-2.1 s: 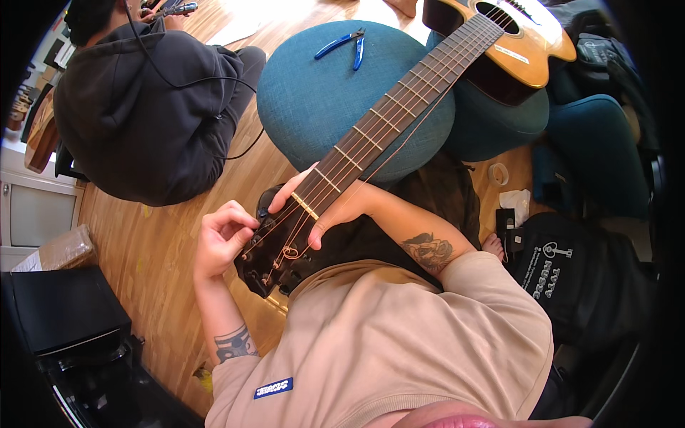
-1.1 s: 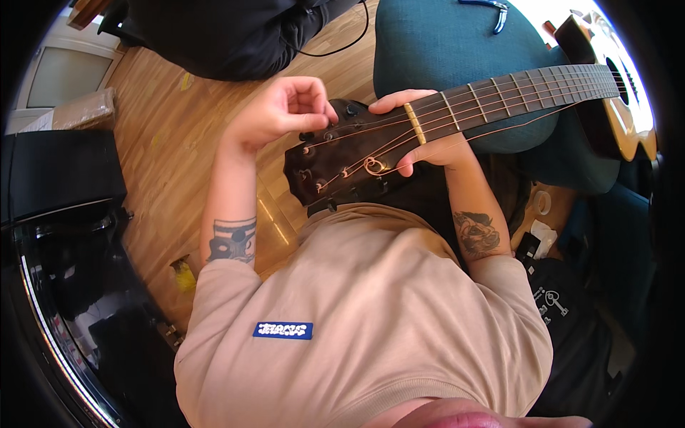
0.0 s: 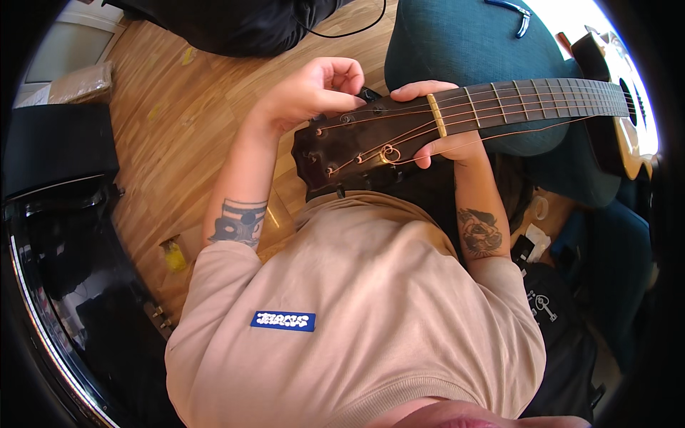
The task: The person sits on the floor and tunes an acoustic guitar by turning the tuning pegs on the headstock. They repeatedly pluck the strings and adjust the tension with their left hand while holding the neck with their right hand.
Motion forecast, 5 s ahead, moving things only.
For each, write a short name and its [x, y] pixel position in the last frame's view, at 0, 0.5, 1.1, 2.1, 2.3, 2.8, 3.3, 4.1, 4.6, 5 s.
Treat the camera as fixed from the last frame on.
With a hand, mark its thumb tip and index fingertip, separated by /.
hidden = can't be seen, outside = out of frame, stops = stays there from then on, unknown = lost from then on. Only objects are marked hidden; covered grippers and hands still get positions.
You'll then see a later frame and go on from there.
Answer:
left hand: [356, 108]/[353, 94] [356, 107]/[358, 101] [358, 103]/[325, 108] [352, 112]/[347, 120] [349, 103]/[326, 106] [355, 101]/[349, 101] [353, 105]/[331, 110] [339, 106]/[346, 107] [337, 113]/[322, 101] [353, 104]/[349, 91]
right hand: [422, 165]/[395, 91] [423, 171]/[392, 98] [419, 166]/[392, 92] [417, 180]/[390, 110] [418, 172]/[390, 99] [412, 168]/[388, 96] stops

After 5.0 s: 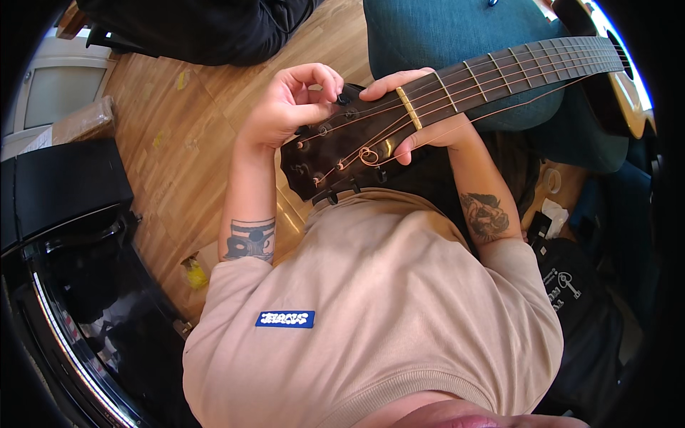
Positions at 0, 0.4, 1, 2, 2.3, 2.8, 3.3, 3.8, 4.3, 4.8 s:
acoustic guitar with light wood top and dark headstock: [507, 72] [505, 71] [506, 72] [507, 71] [507, 71] [506, 71] [507, 71] [506, 70] [547, 62] [540, 60]
left hand: [333, 108]/[327, 96] [327, 113]/[323, 101] [331, 111]/[317, 117] [320, 116]/[333, 109] [319, 119]/[333, 111] [330, 109]/[326, 122] [325, 111]/[329, 111] [321, 115]/[329, 106] unknown
right hand: [401, 163]/[365, 96] [401, 165]/[363, 97] [401, 165]/[365, 97] [400, 164]/[363, 95] [401, 165]/[364, 95] [397, 164]/[362, 95] [399, 163]/[363, 94] [401, 166]/[363, 93] [382, 161]/[354, 103] [377, 162]/[352, 100]

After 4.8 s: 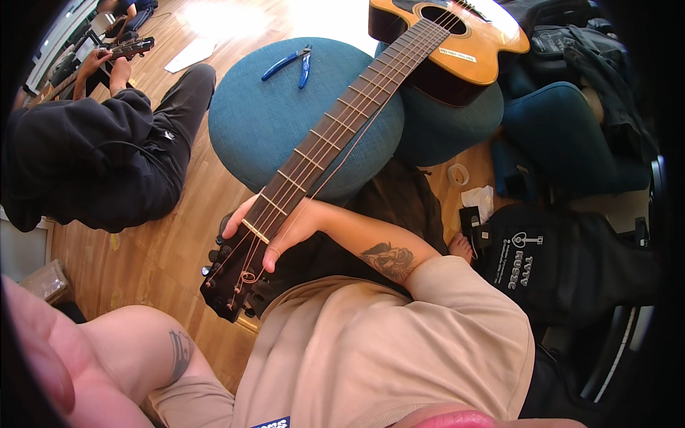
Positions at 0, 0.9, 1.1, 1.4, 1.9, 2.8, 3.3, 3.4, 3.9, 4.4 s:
acoustic guitar with light wood top and dark headstock: [360, 101] [371, 112] [353, 114] [343, 115] [343, 118] [359, 103] [358, 110] stops
right hand: [268, 272]/[227, 233] [288, 271]/[245, 240] [281, 273]/[236, 236] [283, 267]/[238, 230] [288, 267]/[244, 230] [282, 268]/[240, 232] [284, 272]/[241, 234] [283, 270]/[241, 234] [281, 270]/[239, 235] [276, 268]/[236, 224]

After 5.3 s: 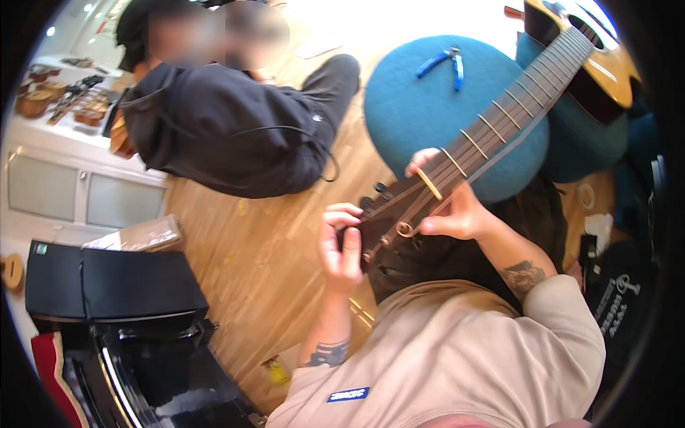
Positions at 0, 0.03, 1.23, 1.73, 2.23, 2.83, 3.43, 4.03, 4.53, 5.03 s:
acoustic guitar with light wood top and dark headstock: [516, 107] [517, 105] [516, 107] [518, 105] [516, 108] [519, 95] [523, 88] stops
left hand: [362, 229]/[359, 224] [363, 223]/[359, 218] [379, 181]/[384, 183] [374, 187]/[384, 187] [375, 190]/[384, 188] [361, 192]/[369, 190] [359, 189]/[366, 188] [355, 188]/[363, 190] [357, 189]/[363, 188] [360, 191]/[368, 191]
right hand: [427, 237]/[418, 168] [426, 232]/[419, 161] [424, 196]/[423, 156] [422, 194]/[423, 154] [422, 195]/[423, 155] [408, 200]/[408, 161] stops

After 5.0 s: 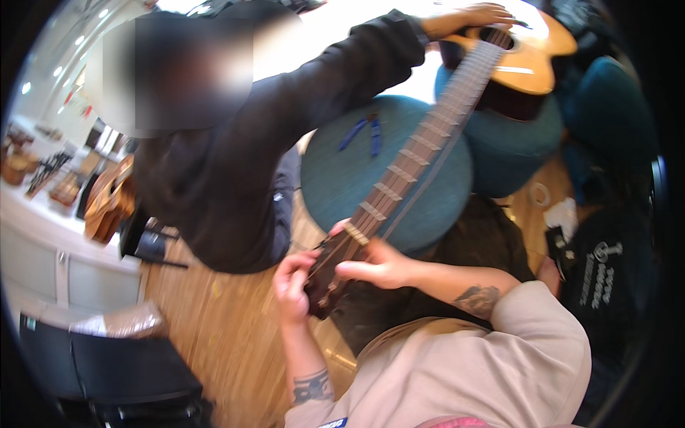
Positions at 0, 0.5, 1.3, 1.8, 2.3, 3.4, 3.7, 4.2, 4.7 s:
acoustic guitar with light wood top and dark headstock: [433, 132] [429, 143] [432, 141] [421, 152] [418, 158] [415, 166] stops
left hand: [304, 267]/[311, 266] [309, 265]/[315, 264] [305, 265]/[311, 264] [308, 270]/[315, 269] [312, 282]/[316, 274] [317, 270]/[321, 267] [306, 272]/[316, 269] [307, 274]/[304, 270] [311, 265]/[312, 269]
right hand: [341, 271]/[333, 236] [348, 267]/[338, 230] [347, 270]/[335, 232] [344, 274]/[333, 242] [348, 273]/[333, 239] [349, 243]/[339, 238] [358, 238]/[339, 237] [355, 239]/[337, 235] [353, 243]/[336, 235]

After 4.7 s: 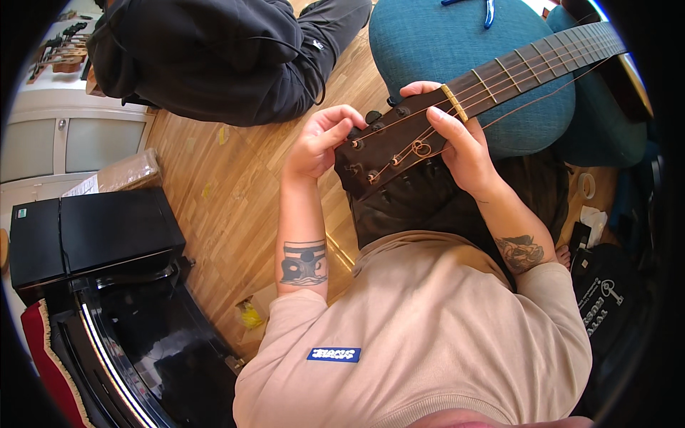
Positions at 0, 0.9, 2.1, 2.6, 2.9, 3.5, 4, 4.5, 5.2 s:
acoustic guitar with light wood top and dark headstock: [532, 66] [531, 66] [528, 65] [537, 63] [537, 64] [537, 64] [544, 55] [546, 54] [545, 63]
left hand: [358, 119]/[357, 125] [361, 119]/[359, 114] [361, 116]/[360, 115] [351, 120]/[355, 131] [360, 116]/[352, 140] [360, 127]/[365, 127] [341, 137]/[328, 132] [349, 130]/[348, 126] [362, 137]/[351, 120]
right hand: [433, 107]/[410, 90] [429, 108]/[409, 90] [455, 94]/[410, 95] [494, 82]/[451, 82] [489, 83]/[457, 83] [481, 83]/[453, 82] [458, 84]/[444, 84] [458, 81]/[442, 81] [472, 87]/[458, 84]

